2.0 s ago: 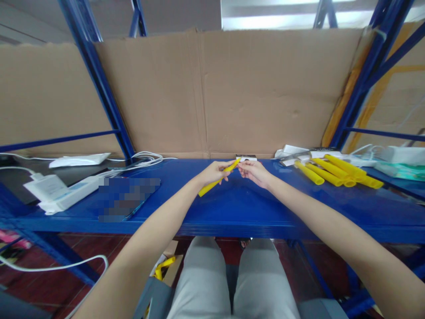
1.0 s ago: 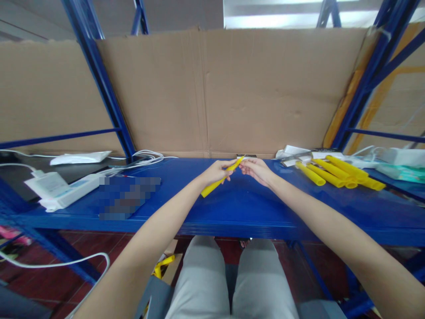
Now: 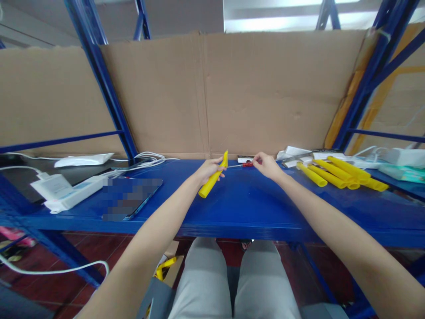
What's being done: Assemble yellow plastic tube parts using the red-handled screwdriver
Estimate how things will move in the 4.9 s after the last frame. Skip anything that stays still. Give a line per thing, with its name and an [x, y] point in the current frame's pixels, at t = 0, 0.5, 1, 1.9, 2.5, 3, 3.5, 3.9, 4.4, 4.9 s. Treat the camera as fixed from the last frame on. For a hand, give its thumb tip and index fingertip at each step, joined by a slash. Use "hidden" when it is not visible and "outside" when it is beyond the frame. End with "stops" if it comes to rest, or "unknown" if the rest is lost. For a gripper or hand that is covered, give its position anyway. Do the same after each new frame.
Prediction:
yellow plastic scraper handle: [214, 179] [213, 179] [213, 179] [214, 180] [215, 181] [221, 182] [223, 186] [222, 186] [222, 187] [244, 183]
left hand: [224, 169]/[224, 157] [224, 167]/[223, 154] [224, 167]/[224, 154] [227, 170]/[227, 157] [227, 170]/[228, 157] [229, 171]/[234, 163] [232, 174]/[237, 168] [231, 174]/[237, 167] [229, 171]/[230, 167] [230, 172]/[230, 172]
right hand: [254, 162]/[253, 163] [256, 158]/[254, 159] [263, 165]/[260, 168] [262, 167]/[259, 167] [257, 160]/[254, 160] [233, 161]/[233, 165] [232, 168]/[236, 172] [231, 168]/[235, 173] [231, 167]/[233, 170] [249, 164]/[253, 167]

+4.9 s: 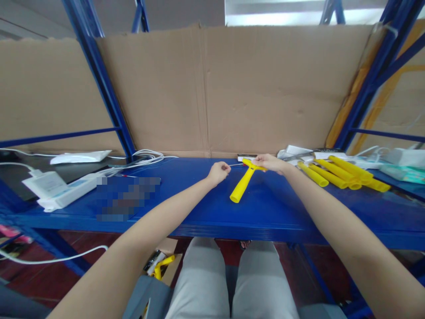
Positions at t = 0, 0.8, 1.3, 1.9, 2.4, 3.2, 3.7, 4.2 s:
yellow plastic scraper handle: [244, 182] [251, 187] [251, 188] [251, 188] [248, 186] [229, 175] [231, 179] [230, 179]
left hand: [230, 171]/[230, 171] [237, 168]/[240, 170] [234, 170]/[239, 169] [236, 170]/[241, 166] [244, 169]/[244, 173] [230, 178]/[240, 168] [233, 180]/[240, 176] [234, 181]/[239, 177]
right hand: [249, 163]/[253, 166] [255, 169]/[260, 173] [256, 170]/[260, 174] [255, 170]/[260, 175] [254, 168]/[259, 172] [244, 170]/[244, 168] [247, 176]/[243, 174] [242, 175]/[243, 178]

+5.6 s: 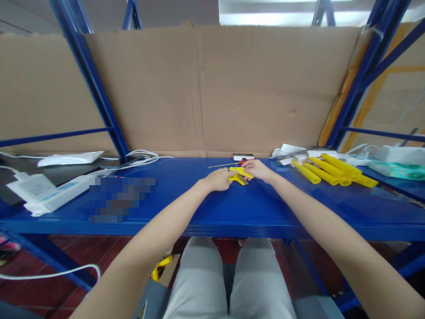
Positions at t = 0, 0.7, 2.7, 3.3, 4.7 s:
red-handled screwdriver: [240, 163] [240, 163] [240, 163] [237, 163] [248, 173]
yellow plastic clamp plate: [242, 172] [250, 167] hidden [252, 168] [265, 175]
right hand: [243, 170]/[240, 168] [252, 167]/[248, 165] unknown

